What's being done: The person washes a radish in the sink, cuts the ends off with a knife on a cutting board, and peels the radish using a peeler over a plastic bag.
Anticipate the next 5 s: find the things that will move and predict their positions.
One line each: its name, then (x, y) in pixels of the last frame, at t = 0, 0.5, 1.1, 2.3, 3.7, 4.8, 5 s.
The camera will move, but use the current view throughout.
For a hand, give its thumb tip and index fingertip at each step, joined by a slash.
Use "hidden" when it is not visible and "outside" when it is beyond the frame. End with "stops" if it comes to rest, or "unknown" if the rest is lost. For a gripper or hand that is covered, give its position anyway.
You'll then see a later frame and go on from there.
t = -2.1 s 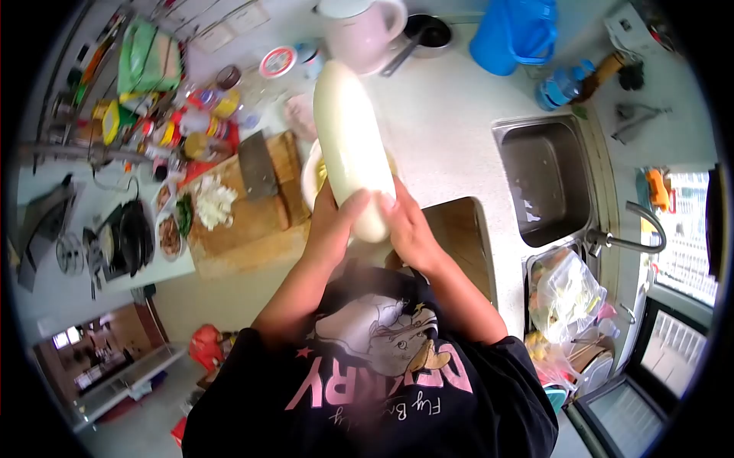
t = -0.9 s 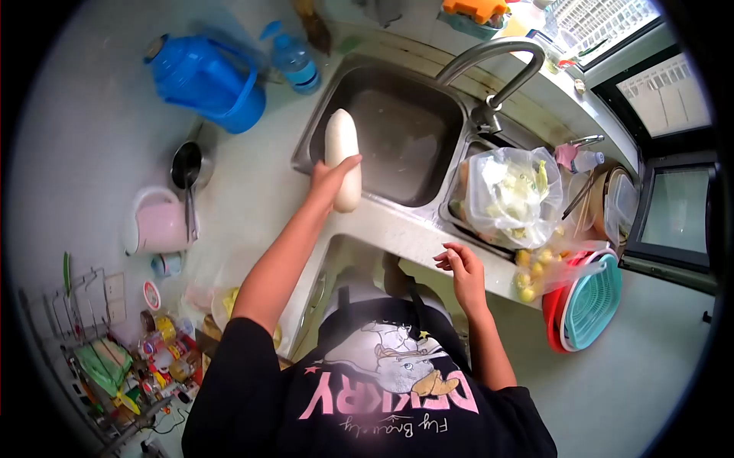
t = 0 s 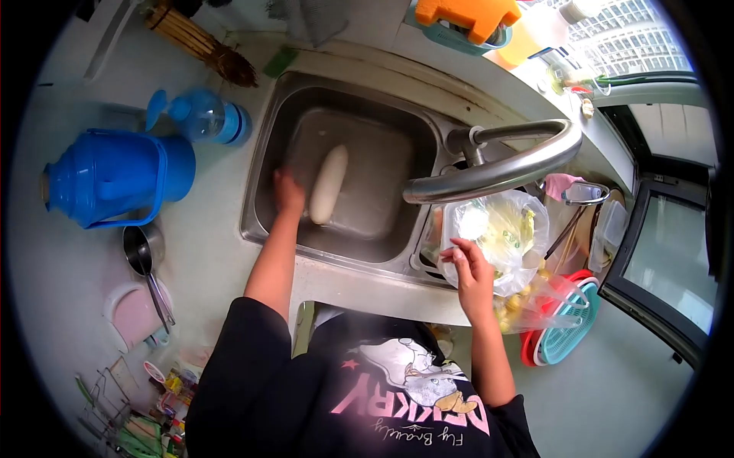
white radish: (328, 184) (329, 183) (371, 174) (357, 213) (337, 218) (260, 447) (266, 452)
left hand: (306, 175)/(296, 166) (339, 173)/(334, 180) (352, 143)/(374, 152) (359, 186)/(376, 201) (359, 225)/(327, 206) (258, 446)/(261, 433) (267, 451)/(266, 438)
right hand: (458, 252)/(451, 243) (453, 168)/(471, 165) (464, 181)/(465, 178) (458, 227)/(458, 211) (421, 279)/(426, 254) (253, 435)/(253, 432) (248, 405)/(240, 396)

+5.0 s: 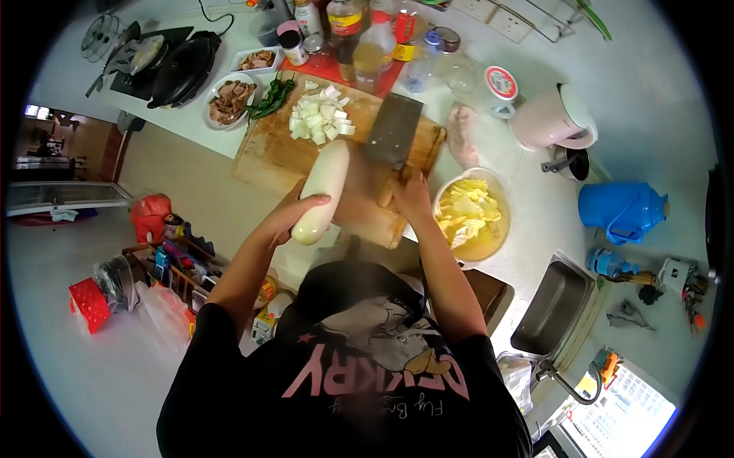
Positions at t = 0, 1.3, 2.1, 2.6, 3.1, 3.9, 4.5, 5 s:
white radish: (321, 191) (354, 167) (364, 170) (376, 164) (368, 164) (368, 147) stops
cleaver with wooden handle: (393, 132) (390, 164) (426, 159) (407, 165) (377, 164) (380, 166) (380, 167) (378, 155)
left hand: (329, 196)/(329, 188) (335, 190)/(342, 159) (364, 172)/(365, 185) (367, 186)/(370, 153) (362, 187)/(357, 155) (345, 125)/(353, 126) (383, 129)/(383, 140) (381, 113)/(387, 116)
right hand: (398, 182)/(412, 174) (401, 218)/(404, 220) (421, 218)/(424, 221) (409, 224)/(412, 226) (388, 221)/(392, 223) (388, 222)/(391, 229) (387, 219)/(389, 231) (382, 198)/(386, 213)

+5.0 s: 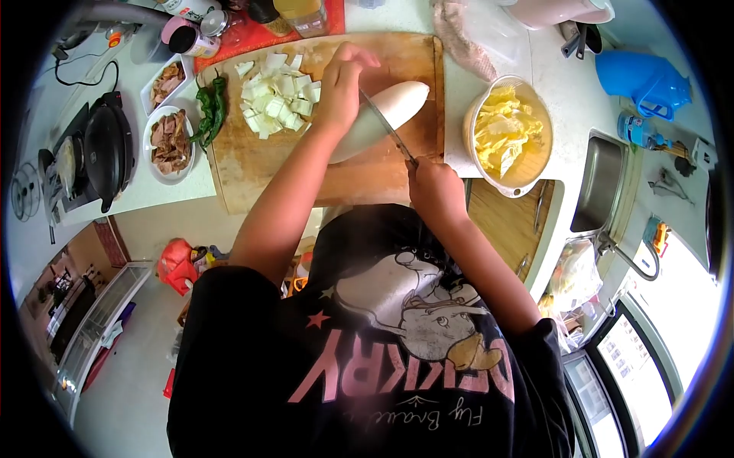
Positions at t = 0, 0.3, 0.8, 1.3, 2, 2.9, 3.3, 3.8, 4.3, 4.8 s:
white radish: (376, 121) (376, 121) (376, 121) (350, 140) (299, 348) (643, 292) (638, 277) (649, 262) (674, 251) (671, 246)
cleaver with wooden handle: (382, 120) (380, 116) (371, 109) (408, 115) (405, 128) (405, 128) (405, 128) (405, 128) hidden hidden
left hand: (358, 65)/(369, 64) (354, 58)/(363, 59) (350, 56)/(358, 51) (357, 146)/(338, 112) (346, 259)/(248, 265) (599, 299)/(629, 236) (639, 249)/(623, 245) (649, 230)/(636, 236) (677, 225)/(668, 235) (677, 234)/(669, 241)
right hand: (409, 165)/(421, 179) (411, 166)/(414, 174) (402, 162)/(402, 165) (431, 175)/(442, 177) (353, 160)/(351, 158) (633, 307)/(640, 274) (638, 304)/(637, 299) (659, 256)/(660, 252) (661, 247)/(657, 246) (677, 279)/(679, 277)

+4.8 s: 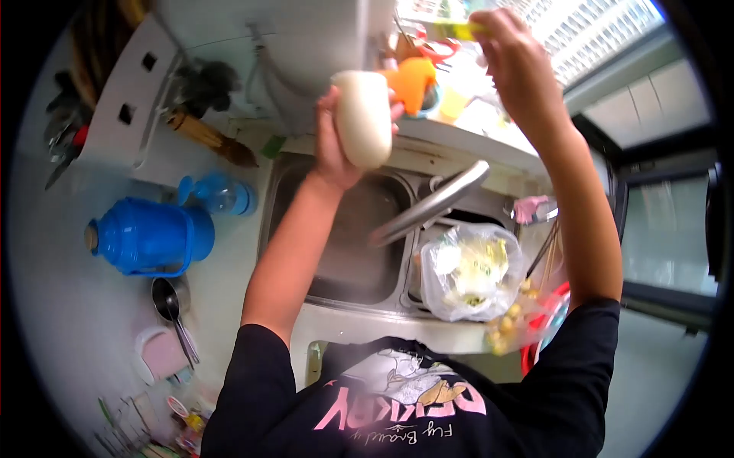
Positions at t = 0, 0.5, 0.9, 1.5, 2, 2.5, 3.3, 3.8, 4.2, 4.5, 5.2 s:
white radish: (364, 118) (367, 119) (263, 210) (463, 294) (447, 288) (476, 296) (491, 319) (515, 327) (527, 343) (529, 342) (494, 314)
green and white peeler: (453, 31) (544, 309) (487, 302) (506, 301) (523, 308) (539, 315) (545, 316) (567, 317) (579, 325) (579, 331) (563, 316)
clear plastic bag of vegetable scraps: (470, 271) (470, 271) (470, 271) (477, 269) (473, 280) (484, 284) stops
left hand: (330, 86)/(381, 80) (359, 87)/(391, 88) (204, 278)/(290, 127) (475, 278)/(477, 280) (471, 284)/(430, 249) (484, 279)/(495, 278) (498, 304)/(505, 297) (526, 355)/(508, 298) (521, 370)/(531, 322) (525, 370)/(530, 318) (489, 289)/(513, 295)
right hand: (483, 34)/(476, 19) (572, 308)/(568, 301) (478, 301)/(485, 290) (501, 315)/(505, 308) (518, 322)/(514, 315) (535, 319)/(534, 304) (569, 302)/(561, 289) (582, 303)/(578, 277) (593, 307)/(580, 312) (585, 327)/(578, 319) (559, 311)/(555, 303)

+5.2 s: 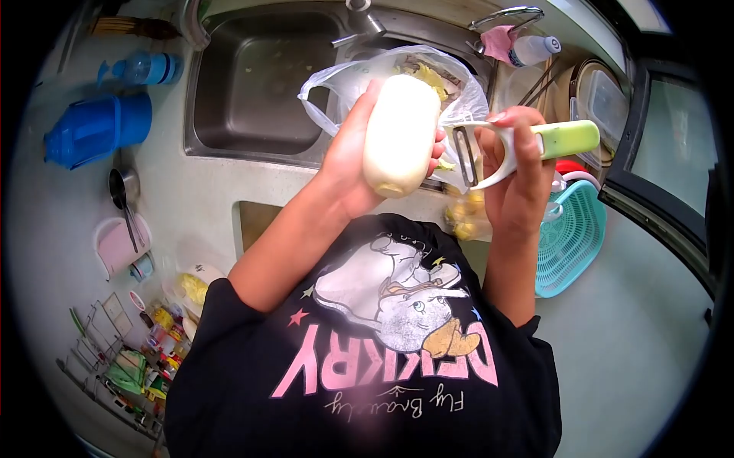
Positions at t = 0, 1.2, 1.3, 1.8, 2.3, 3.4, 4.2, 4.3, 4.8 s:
white radish: (400, 136) (368, 150) (375, 149) (400, 167) (382, 139) (391, 167) (384, 158) (382, 156) (382, 166)
green and white peeler: (525, 144) (470, 80) (478, 93) (461, 78) (417, 122) (465, 69) (470, 75) (470, 84) (450, 69)
left hand: (374, 82)/(433, 107) (344, 105)/(385, 115) (354, 108)/(395, 119) (375, 122)/(423, 139) (359, 100)/(404, 105) (357, 132)/(390, 138) (352, 124)/(396, 137) (351, 121)/(398, 133) (349, 127)/(396, 137)
right hand: (513, 127)/(506, 114) (442, 81)/(454, 86) (440, 90)/(445, 96) (436, 74)/(449, 81) (379, 131)/(391, 132) (439, 62)/(448, 73) (440, 66)/(449, 77) (436, 76)/(442, 84) (423, 67)/(436, 75)

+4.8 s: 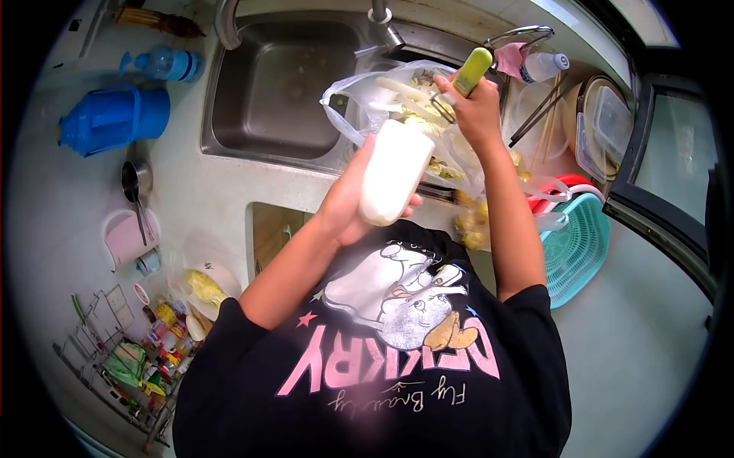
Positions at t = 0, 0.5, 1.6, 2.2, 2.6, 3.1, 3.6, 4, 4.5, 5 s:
white radish: (396, 172) (394, 149) (383, 154) (384, 159) (392, 155) (390, 152) (387, 161) (390, 153) (377, 150) (384, 151)
green and white peeler: (462, 82) (466, 91) (422, 134) (473, 85) (472, 91) (423, 131) (481, 92) (426, 127) (460, 83) (458, 107)
left hand: (366, 134)/(410, 146) (370, 119)/(400, 123) (352, 124)/(386, 125) (359, 130)/(384, 133) (373, 124)/(403, 131) (368, 117)/(400, 118) (360, 130)/(374, 128) (367, 124)/(400, 128) (349, 122)/(383, 127) (356, 119)/(396, 123)
right hand: (437, 79)/(448, 88) (438, 85)/(448, 94) (384, 146)/(397, 145) (440, 80)/(455, 85) (442, 86)/(449, 91) (391, 137)/(403, 140) (442, 86)/(454, 93) (394, 134)/(405, 138) (437, 79)/(441, 86) (430, 109)/(433, 110)

